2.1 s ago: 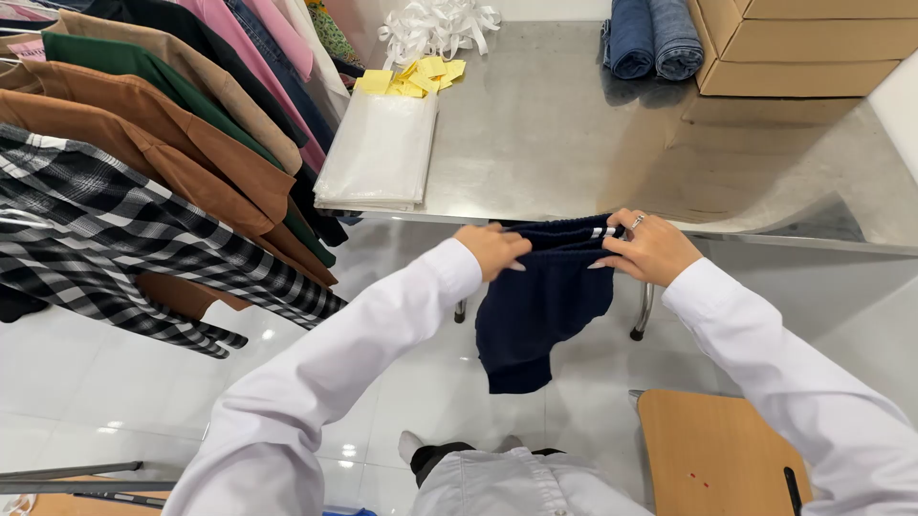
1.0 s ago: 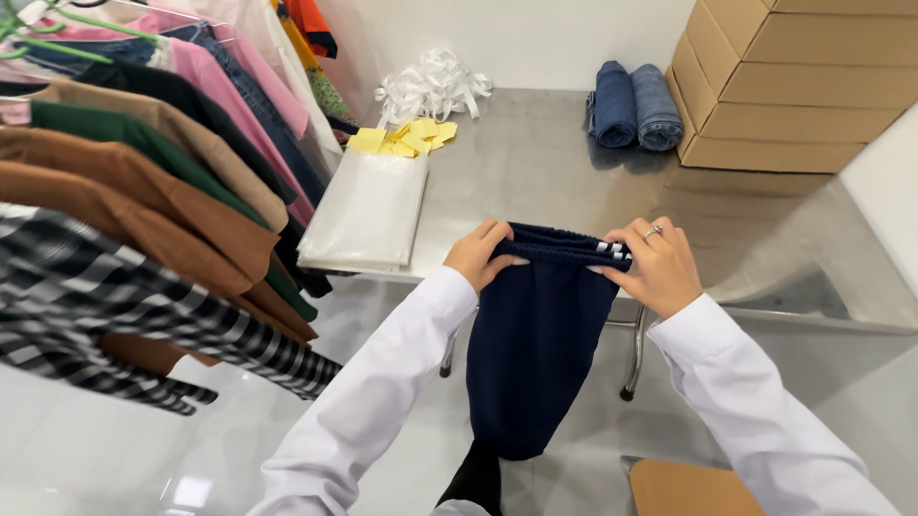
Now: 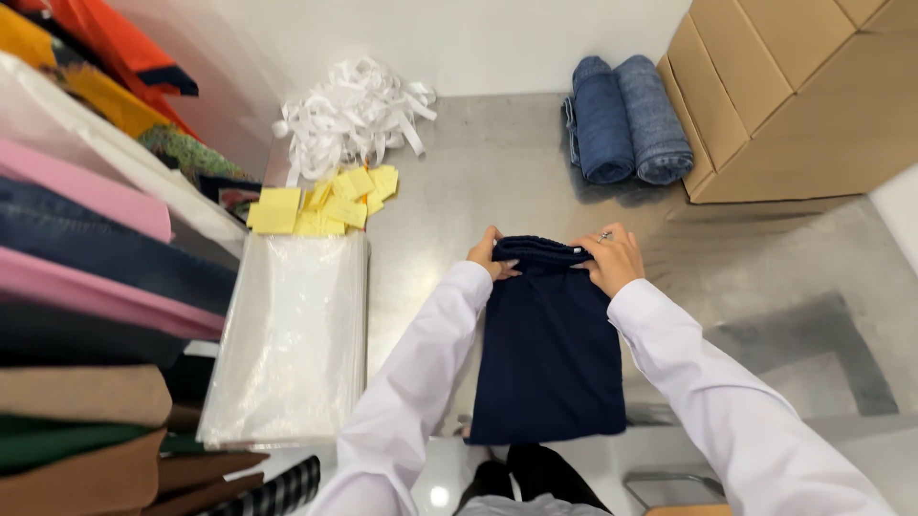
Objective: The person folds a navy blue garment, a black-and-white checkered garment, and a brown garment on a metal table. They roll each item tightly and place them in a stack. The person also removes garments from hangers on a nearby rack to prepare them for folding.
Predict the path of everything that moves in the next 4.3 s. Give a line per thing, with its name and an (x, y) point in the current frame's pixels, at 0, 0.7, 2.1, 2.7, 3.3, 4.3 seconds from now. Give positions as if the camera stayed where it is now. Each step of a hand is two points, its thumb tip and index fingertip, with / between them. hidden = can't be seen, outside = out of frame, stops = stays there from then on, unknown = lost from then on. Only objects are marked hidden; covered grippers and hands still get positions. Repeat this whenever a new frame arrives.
navy blue pants: (549, 351) (530, 308) (534, 330) (539, 326) (534, 343) (528, 364)
left hand: (517, 261)/(506, 243) (496, 208)/(487, 183) (514, 247)/(502, 217) (508, 260)/(508, 221) (511, 268)/(511, 266) (516, 293)/(513, 266)
right hand: (586, 263)/(572, 246) (561, 187)/(547, 176) (565, 238)/(554, 218) (549, 262)/(536, 213) (552, 273)/(542, 256) (548, 300)/(535, 261)

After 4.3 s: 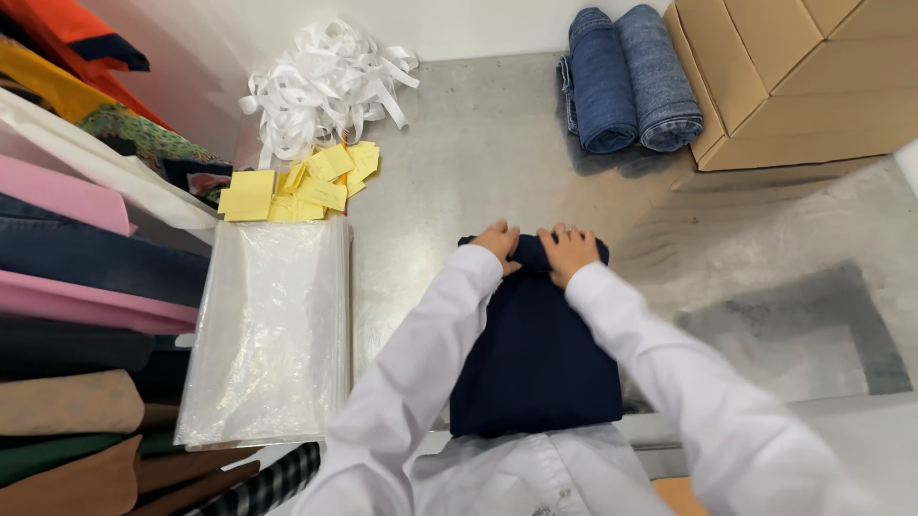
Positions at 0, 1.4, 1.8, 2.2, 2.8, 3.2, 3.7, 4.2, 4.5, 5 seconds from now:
navy blue pants: (535, 341) (533, 332) (532, 325) (536, 320) (526, 317) (539, 322) (537, 327) (527, 322) stops
left hand: (521, 267)/(517, 237) (495, 261)/(502, 242) (491, 236)/(498, 224) (495, 226)/(497, 219) (515, 251)/(502, 217) (516, 255)/(517, 236) (519, 258)/(521, 252) (486, 234)/(488, 229) (493, 235)/(493, 230) (495, 274)/(484, 234)
right hand: (554, 273)/(541, 231) (567, 287)/(548, 238) (560, 260)/(541, 221) (561, 248)/(540, 211) (549, 252)/(536, 214) (567, 230)/(557, 202) (554, 285)/(535, 239) (539, 267)/(522, 223) stops

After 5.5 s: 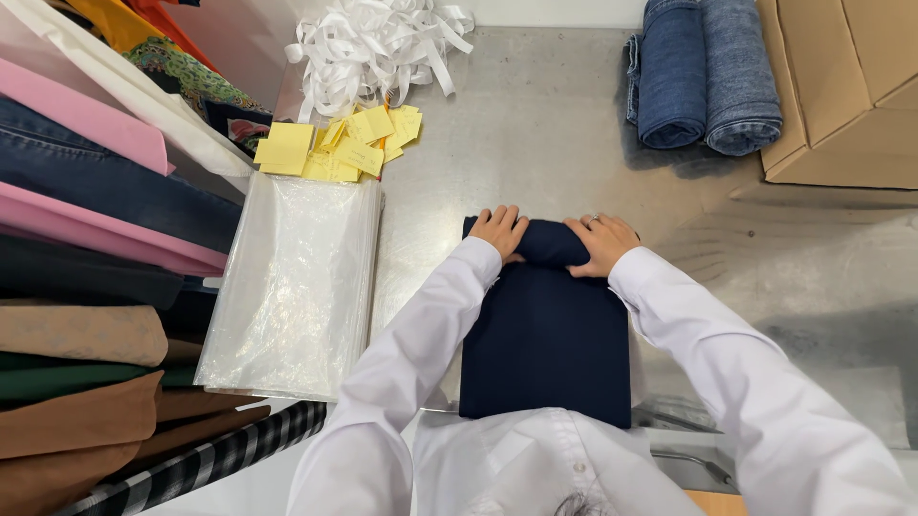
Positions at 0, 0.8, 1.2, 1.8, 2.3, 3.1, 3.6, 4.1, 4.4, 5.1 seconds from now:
left hand: (518, 260)/(524, 223) (514, 270)/(529, 232) (517, 262)/(522, 225) (518, 240)/(527, 217) (516, 221)/(519, 216) (522, 265)/(522, 221) (528, 235)/(529, 226) (526, 285)/(520, 240) (520, 273)/(525, 236) (522, 247)/(530, 234)
right hand: (569, 272)/(565, 222) (575, 265)/(564, 214) (569, 266)/(570, 224) (573, 257)/(571, 214) (576, 266)/(568, 213) (583, 266)/(570, 217) (584, 280)/(573, 227) (581, 275)/(573, 233) (587, 282)/(577, 229) (573, 275)/(577, 232)

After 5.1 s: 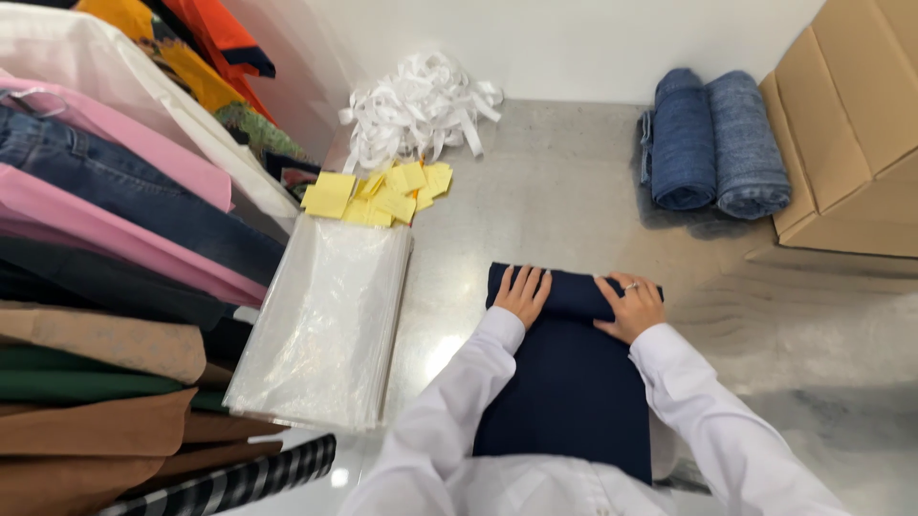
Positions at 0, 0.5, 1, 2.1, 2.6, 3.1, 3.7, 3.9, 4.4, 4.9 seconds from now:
left hand: (542, 287)/(549, 275) (536, 323)/(552, 280) (562, 325)/(552, 274) (528, 305)/(547, 258) (549, 271)/(552, 264) (552, 318)/(568, 265) (557, 305)/(565, 284) (557, 289)/(569, 270) (554, 301)/(566, 260) (553, 294)/(567, 259)
right hand: (591, 320)/(595, 276) (603, 328)/(596, 270) (590, 322)/(578, 272) (575, 309)/(573, 266) (582, 317)/(574, 265) (583, 309)/(581, 269) (577, 333)/(581, 290) (579, 322)/(577, 266) (574, 307)/(574, 254) (576, 289)/(572, 248)

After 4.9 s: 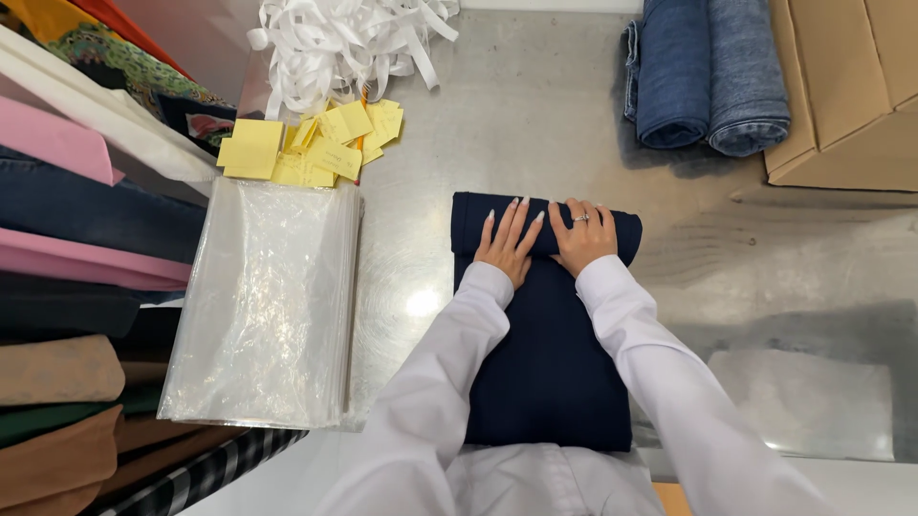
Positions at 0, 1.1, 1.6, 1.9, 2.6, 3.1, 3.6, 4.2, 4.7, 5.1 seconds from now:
navy blue pants: (546, 315) (544, 300) (544, 323) (555, 323) (554, 325) (557, 323) (554, 306) (552, 263) (551, 240) (555, 254)
left hand: (528, 254)/(544, 216) (552, 196)/(534, 188) (552, 234)/(534, 204) (530, 254)/(538, 198) (529, 227)/(534, 219) (534, 284)/(536, 252) (508, 259)/(521, 214) (528, 250)/(529, 190) (511, 214)/(535, 160) (528, 252)/(537, 210)
right hand: (553, 245)/(550, 202) (530, 257)/(552, 207) (533, 283)/(551, 234) (588, 260)/(568, 210) (584, 279)/(580, 210) (577, 275)/(577, 225) (572, 276)/(572, 211) (565, 242)/(575, 194) (569, 224)/(575, 173) (570, 258)/(558, 193)

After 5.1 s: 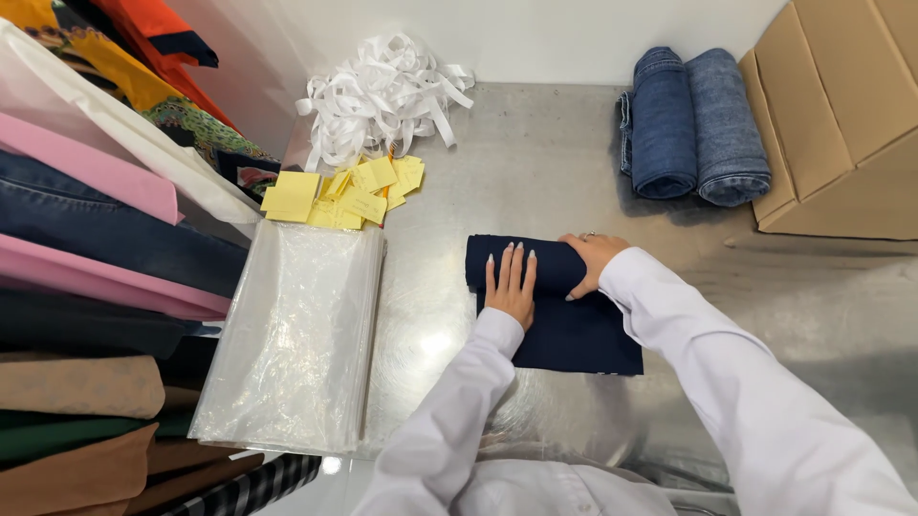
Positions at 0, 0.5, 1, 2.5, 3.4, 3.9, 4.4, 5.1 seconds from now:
navy blue pants: (554, 295) (553, 298) (543, 295) (499, 306) (702, 140) (717, 86) (721, 73) (711, 86)
left hand: (529, 293)/(535, 254) (516, 301)/(544, 258) (533, 320)/(550, 268) (499, 310)/(486, 301) (717, 129)/(671, 144) (728, 78)/(668, 102) (699, 103)/(670, 94) (615, 179)/(620, 176)
right hand: (569, 300)/(557, 240) (561, 316)/(563, 269) (565, 323)/(561, 261) (500, 315)/(511, 294) (709, 167)/(720, 148) (717, 115)/(732, 106) (706, 112)/(714, 88) (742, 165)/(741, 155)

